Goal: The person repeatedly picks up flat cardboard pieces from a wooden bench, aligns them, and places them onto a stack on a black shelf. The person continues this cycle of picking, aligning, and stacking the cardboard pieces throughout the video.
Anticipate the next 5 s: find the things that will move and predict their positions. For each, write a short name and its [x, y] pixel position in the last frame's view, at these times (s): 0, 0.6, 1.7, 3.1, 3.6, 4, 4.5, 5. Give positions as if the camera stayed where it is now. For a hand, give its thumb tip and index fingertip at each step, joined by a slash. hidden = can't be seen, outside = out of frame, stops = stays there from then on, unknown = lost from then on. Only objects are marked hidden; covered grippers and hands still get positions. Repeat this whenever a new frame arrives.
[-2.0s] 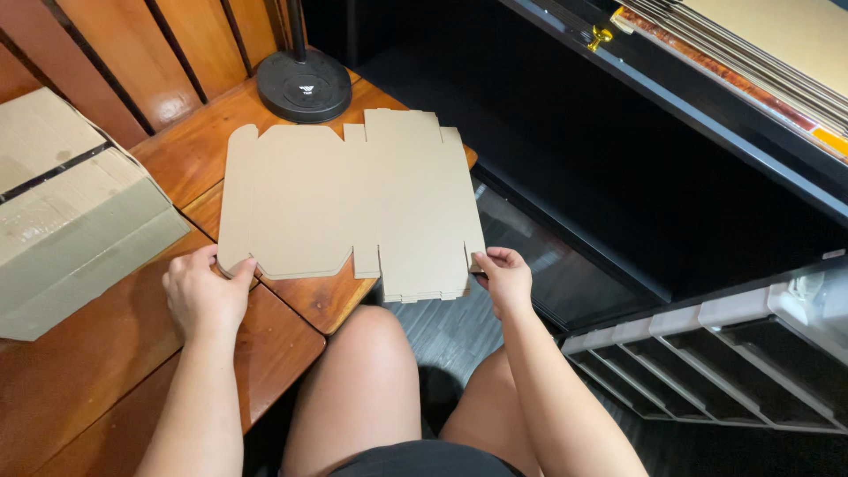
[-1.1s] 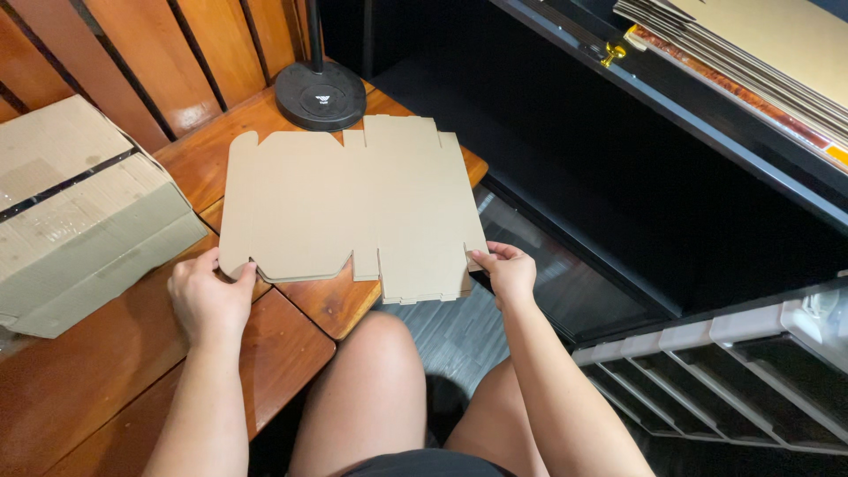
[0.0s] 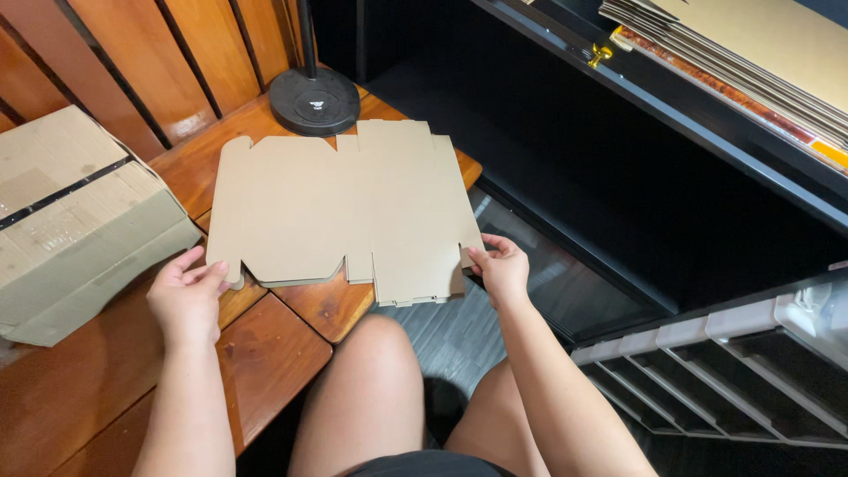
flat die-cut cardboard box blank: [346, 209] [347, 208] [360, 225] [380, 233] [382, 235] [383, 228] [352, 225] [340, 242]
left hand: [222, 264]/[202, 250] [218, 259]/[198, 247] [227, 272]/[210, 264] [270, 279]/[256, 251] [275, 277]/[262, 248] stops
right hand: [470, 246]/[478, 238] [459, 247]/[483, 232] [474, 272]/[496, 246] [507, 273]/[514, 263] [511, 269]/[515, 260] [518, 249]/[516, 239] [406, 260]/[386, 254] [393, 279]/[403, 253]

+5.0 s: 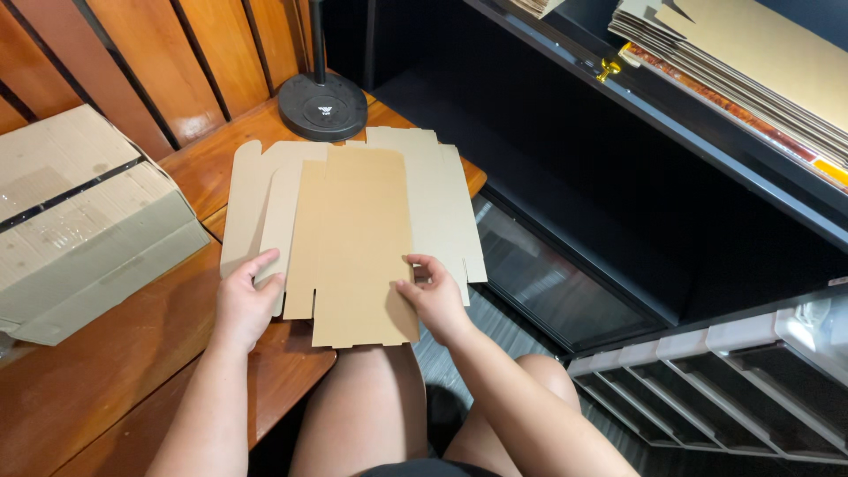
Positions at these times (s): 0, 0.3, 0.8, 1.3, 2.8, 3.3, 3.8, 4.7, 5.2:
flat die-cut cardboard box blank: [347, 246] [351, 253] [375, 259] [407, 238] [427, 190] [615, 133] outside [806, 37] [789, 41]
left hand: [280, 275]/[273, 249] [277, 274]/[256, 248] [311, 231]/[307, 227] [350, 222]/[339, 210] [331, 249]/[271, 201] [471, 191]/[460, 132] [731, 13]/outside [679, 22]/outside [675, 25]/outside
right hand: [399, 284]/[409, 258] [404, 305]/[416, 267] [449, 301]/[457, 262] [523, 271]/[491, 263] [497, 284]/[522, 250] [692, 280]/[720, 236] outside outside outside

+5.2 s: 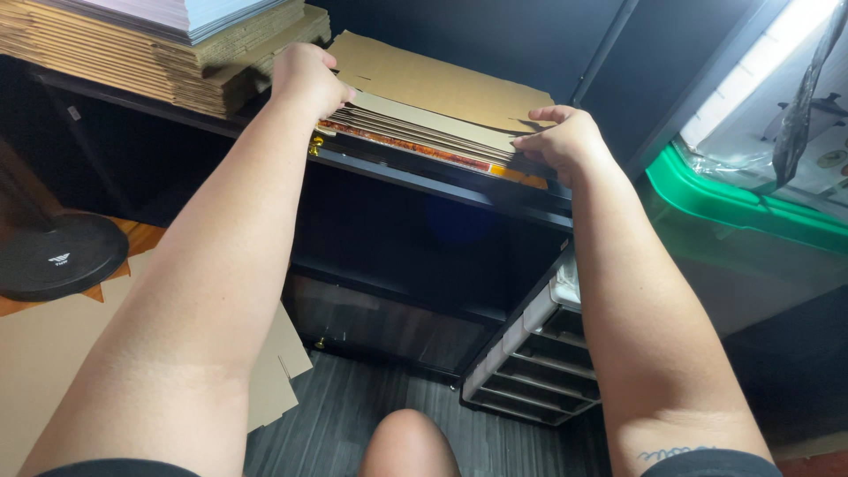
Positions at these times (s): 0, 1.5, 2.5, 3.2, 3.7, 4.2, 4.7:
flat die-cut cardboard box blank: [437, 90] [438, 111] stops
flat die-cut cardboard box blank: [60, 358] [60, 358] [70, 389] [64, 391] [56, 394] [58, 396] [62, 400]
left hand: [355, 96]/[333, 72] outside outside outside outside outside outside
right hand: [512, 145]/[527, 116] [337, 319]/[339, 315] [305, 364]/[307, 355] [294, 365]/[306, 347] [278, 387]/[307, 347] [294, 382]/[314, 346] [303, 384]/[319, 349]

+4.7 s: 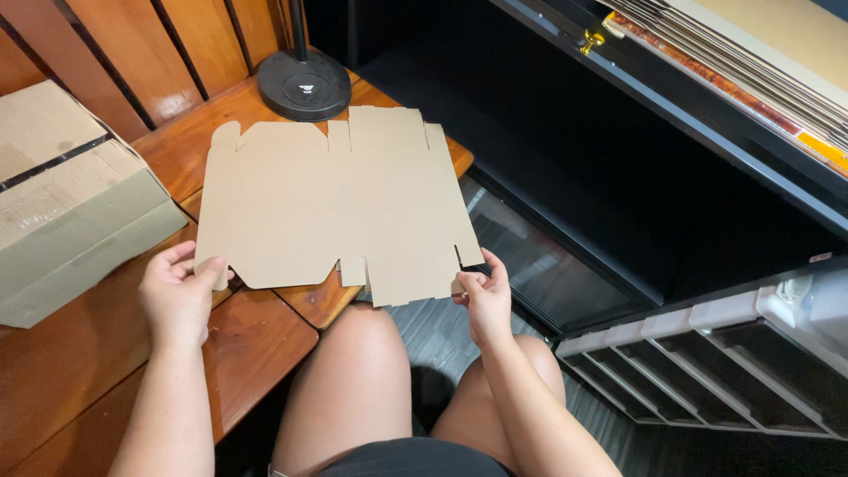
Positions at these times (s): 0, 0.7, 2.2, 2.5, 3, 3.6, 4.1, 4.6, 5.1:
flat die-cut cardboard box blank: [339, 205] [339, 206] [337, 206] [348, 201] [411, 195] [428, 207] [428, 206] [413, 181] [412, 182]
left hand: [218, 258]/[193, 246] [220, 257]/[196, 240] [210, 244]/[196, 226] [188, 215]/[246, 193] [384, 229]/[380, 211] [380, 209]/[349, 196] [396, 204]/[379, 187] [417, 207]/[382, 190] [361, 180]/[330, 164]
right hand: [462, 275]/[479, 252] [456, 274]/[470, 267] [427, 291]/[430, 292] [430, 294]/[437, 289] [430, 293]/[435, 286] [442, 288]/[448, 283] [444, 286]/[449, 282] [448, 268]/[461, 263] [474, 270]/[496, 260]

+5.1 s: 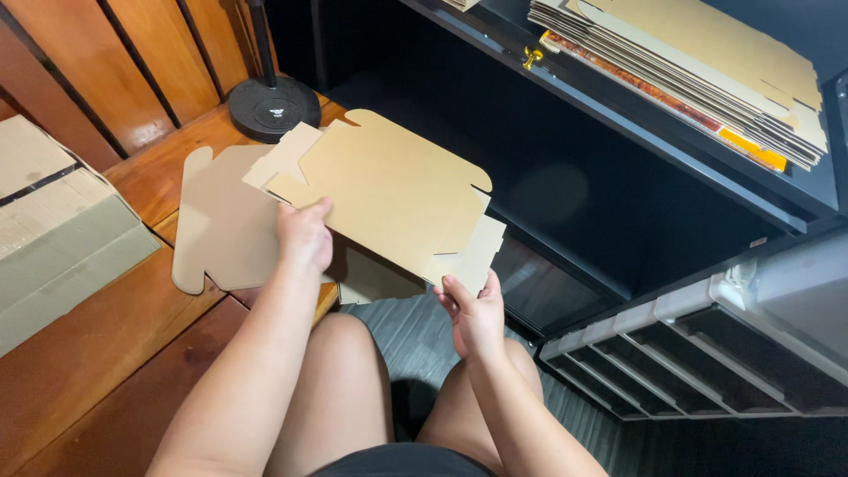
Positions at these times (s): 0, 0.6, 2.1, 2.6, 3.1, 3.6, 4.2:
flat die-cut cardboard box blank: [382, 196] [416, 189] outside [702, 14] [696, 35] [700, 54] [700, 54]
left hand: [334, 197]/[303, 183] [307, 224]/[291, 199] outside outside/[560, 9] [570, 8]/outside [479, 138]/[475, 130] [206, 275]/[179, 261]
right hand: [445, 276]/[466, 265] [522, 281]/[551, 255] [816, 94]/[834, 83] [803, 100]/[814, 97] [794, 112]/[820, 108] [715, 157]/[729, 152] [491, 268]/[493, 261]

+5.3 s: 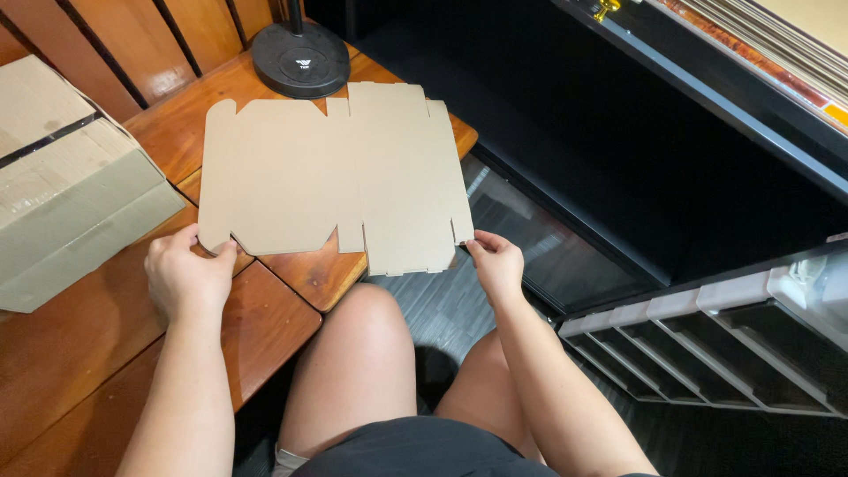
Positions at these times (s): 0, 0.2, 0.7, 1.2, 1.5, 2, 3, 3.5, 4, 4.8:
flat die-cut cardboard box blank: [337, 176] [335, 178] [335, 178] [335, 176] [336, 173] [359, 182] [392, 183] [379, 175] [339, 175] [329, 191]
left hand: [228, 246]/[202, 231] [228, 247]/[201, 230] [211, 228]/[188, 225] [211, 225]/[196, 223] [208, 226]/[193, 221] [231, 230]/[214, 227] [280, 249]/[260, 204] [280, 251]/[266, 209] [280, 243]/[267, 211] [270, 238]/[260, 208]
right hand: [469, 241]/[474, 234] [472, 242]/[475, 235] [467, 221]/[486, 217] [472, 219]/[476, 214] [475, 215]/[479, 206] [497, 226]/[500, 218] [522, 219]/[527, 209] [490, 201]/[498, 186] [377, 236]/[393, 195] [397, 224]/[402, 207]

